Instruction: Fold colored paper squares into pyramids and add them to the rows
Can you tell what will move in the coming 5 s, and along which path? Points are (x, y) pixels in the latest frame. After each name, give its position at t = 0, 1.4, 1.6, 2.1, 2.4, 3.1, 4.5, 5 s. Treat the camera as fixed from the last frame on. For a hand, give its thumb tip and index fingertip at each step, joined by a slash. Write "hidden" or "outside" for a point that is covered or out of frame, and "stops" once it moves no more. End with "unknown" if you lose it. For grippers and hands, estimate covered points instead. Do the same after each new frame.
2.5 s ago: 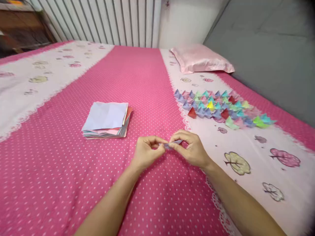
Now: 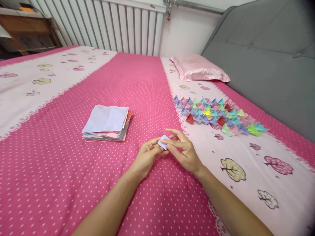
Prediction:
lavender folded paper pyramid: (164, 142) (168, 151) (167, 153) (166, 154) (166, 154) (164, 146) (163, 149) (162, 152)
left hand: (168, 146)/(171, 141) (167, 147)/(168, 152) (163, 149)/(165, 155) (164, 149)/(165, 150) (164, 148)/(164, 151) (172, 150)/(168, 155) (163, 147)/(165, 145) (162, 151)/(164, 149)
right hand: (169, 146)/(162, 140) (167, 145)/(167, 148) (167, 145)/(165, 149) (167, 147)/(166, 149) (168, 147)/(168, 150) (169, 145)/(167, 145) (167, 146)/(164, 144) (167, 149)/(164, 147)

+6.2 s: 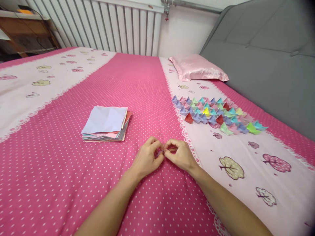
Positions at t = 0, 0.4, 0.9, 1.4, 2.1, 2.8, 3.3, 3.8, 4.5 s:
lavender folded paper pyramid: (162, 151) (163, 151) (163, 153) (163, 154) (159, 153) (155, 154) (155, 153) (158, 156) (158, 157)
left hand: (160, 153)/(163, 152) (159, 151)/(162, 152) (159, 151)/(163, 152) (158, 150)/(162, 151) (154, 146)/(157, 148) (148, 148)/(151, 149) (154, 152)/(155, 151) (153, 149)/(157, 153) (154, 151)/(160, 152)
right hand: (166, 151)/(165, 151) (167, 150)/(163, 148) (165, 150)/(163, 151) (168, 149)/(164, 147) (166, 151)/(165, 152) (162, 160)/(155, 158) (161, 161)/(157, 160) (164, 155)/(158, 159) (164, 160)/(162, 157)

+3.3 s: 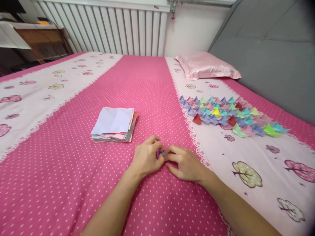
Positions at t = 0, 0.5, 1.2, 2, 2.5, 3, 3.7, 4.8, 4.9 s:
lavender folded paper pyramid: (162, 154) (165, 157) (165, 158) (167, 159) (165, 160) (166, 160) (167, 155) stops
left hand: (161, 154)/(162, 153) (160, 151)/(163, 154) (161, 152)/(167, 153) (163, 153)/(167, 155) (161, 155)/(167, 155) (163, 155)/(166, 157) (163, 154)/(164, 158) (157, 161)/(160, 162) (157, 158)/(160, 160)
right hand: (168, 163)/(164, 162) (171, 157)/(165, 160) (171, 162)/(169, 158) (170, 162)/(170, 158) (165, 158)/(167, 157) (166, 156)/(168, 157) (171, 154)/(167, 152) (164, 159)/(161, 159) (166, 157)/(163, 156)

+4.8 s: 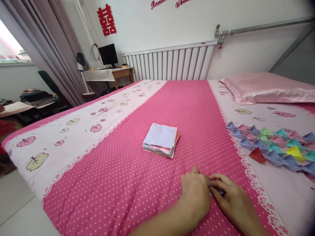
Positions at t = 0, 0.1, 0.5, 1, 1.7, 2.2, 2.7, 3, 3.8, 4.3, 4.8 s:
lavender folded paper pyramid: (212, 186) (214, 184) (213, 183) (211, 178) (213, 180) (214, 180) (214, 179) (216, 177) outside outside outside
left hand: (202, 184)/(204, 186) (202, 181)/(205, 185) (201, 179)/(203, 181) (204, 173)/(204, 176) (207, 172)/(207, 175) (209, 174)/(208, 178) (209, 176)/(212, 177) (203, 169)/(208, 162) (206, 162)/(202, 157) (204, 165)/(203, 160) (197, 171)/(202, 165)
right hand: (210, 185)/(205, 184) (213, 184)/(208, 181) (210, 180)/(206, 180) (217, 179)/(209, 176) (215, 178)/(212, 180) (220, 181)/(221, 187) (218, 180)/(217, 182) (228, 186)/(217, 174) outside outside (189, 146)/(184, 136)

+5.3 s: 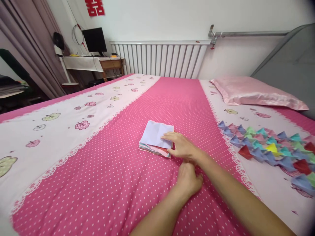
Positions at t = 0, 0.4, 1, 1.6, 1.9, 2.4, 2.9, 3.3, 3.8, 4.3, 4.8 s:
lavender paper square: (157, 134) (157, 133) (218, 165) (217, 171) (209, 170) (204, 165) (207, 170) (208, 169) (209, 165) (205, 158) (203, 159)
left hand: (199, 175)/(200, 167) (199, 176)/(200, 167) (183, 151)/(185, 148) (203, 171)/(203, 159) (193, 169)/(195, 160) (204, 172)/(202, 158) (187, 162)/(187, 151) (185, 167)/(195, 161) (193, 167)/(198, 163) (189, 159)/(185, 155) (203, 168)/(195, 153)
right hand: (169, 149)/(161, 138) (167, 140)/(161, 140) (246, 187)/(234, 184) (235, 172)/(237, 157) (230, 170)/(230, 157) (201, 173)/(202, 156) (223, 168)/(223, 155) (236, 181)/(223, 167) (226, 174)/(220, 169) (220, 165)/(226, 164) (207, 172)/(205, 156)

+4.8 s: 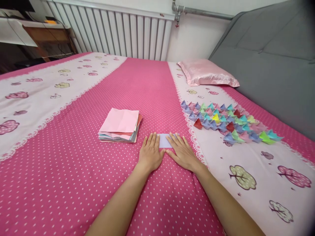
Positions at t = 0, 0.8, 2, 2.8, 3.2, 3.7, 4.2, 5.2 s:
lavender paper square: (165, 140) (167, 138) (168, 142) (173, 148) (175, 154) (178, 155) (178, 156) (172, 146)
left hand: (164, 148)/(159, 136) (167, 146)/(161, 156) (167, 148)/(175, 141) (173, 149)/(173, 153) (174, 150)/(173, 155) (175, 151)/(174, 158) (180, 159)/(177, 161) (177, 153)/(173, 159)
right hand: (167, 151)/(166, 137) (181, 142)/(176, 140) (173, 149)/(173, 149) (178, 145)/(181, 144) (175, 147)/(174, 148) (182, 140)/(184, 152) (180, 141)/(184, 152) (180, 143)/(178, 140)

